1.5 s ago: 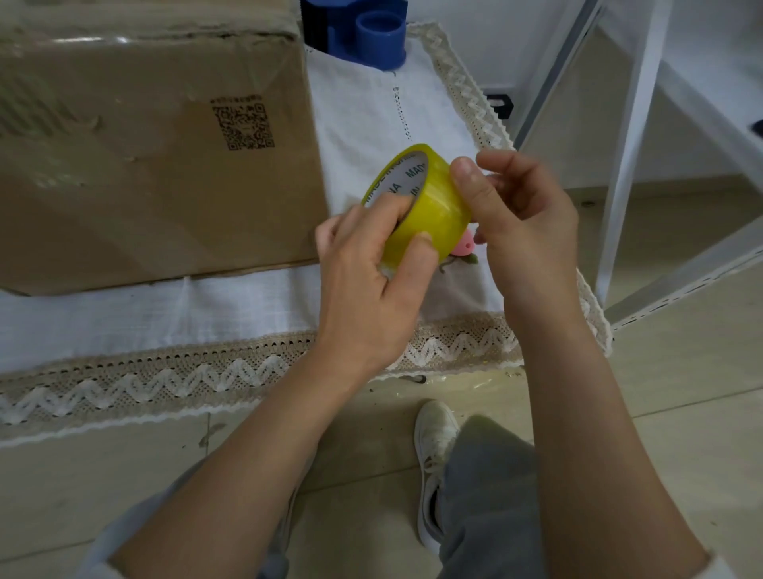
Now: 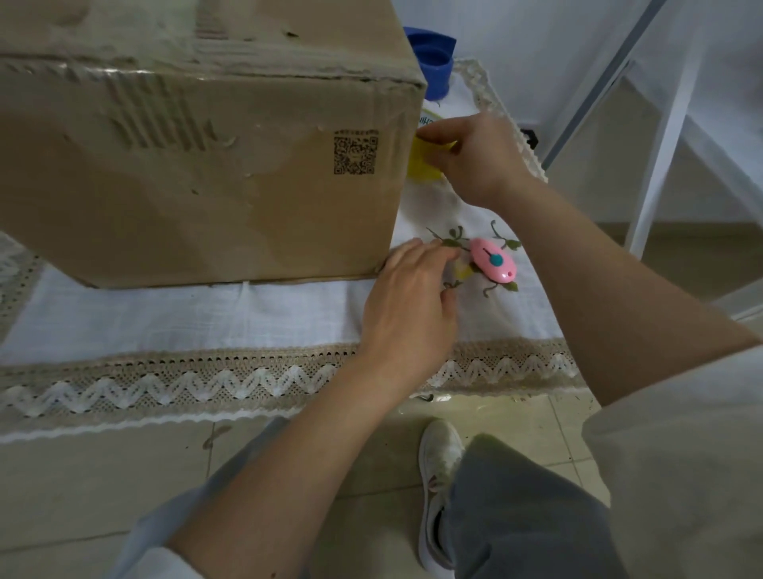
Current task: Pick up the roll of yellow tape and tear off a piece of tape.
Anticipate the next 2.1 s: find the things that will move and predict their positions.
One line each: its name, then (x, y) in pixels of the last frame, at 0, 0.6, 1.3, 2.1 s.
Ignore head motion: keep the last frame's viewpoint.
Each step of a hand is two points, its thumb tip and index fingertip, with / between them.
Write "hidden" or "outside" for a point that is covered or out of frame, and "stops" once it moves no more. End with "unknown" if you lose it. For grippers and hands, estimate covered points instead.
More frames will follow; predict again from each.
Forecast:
small pink oval cutter: (494, 260) (494, 260) (491, 265) (481, 146)
left hand: (442, 285)/(453, 243) (455, 288)/(458, 238) (472, 301)/(472, 251) (471, 273)/(461, 221)
right hand: (430, 146)/(416, 127) (447, 186)/(451, 175) (471, 270)/(485, 252) (468, 136)/(480, 129)

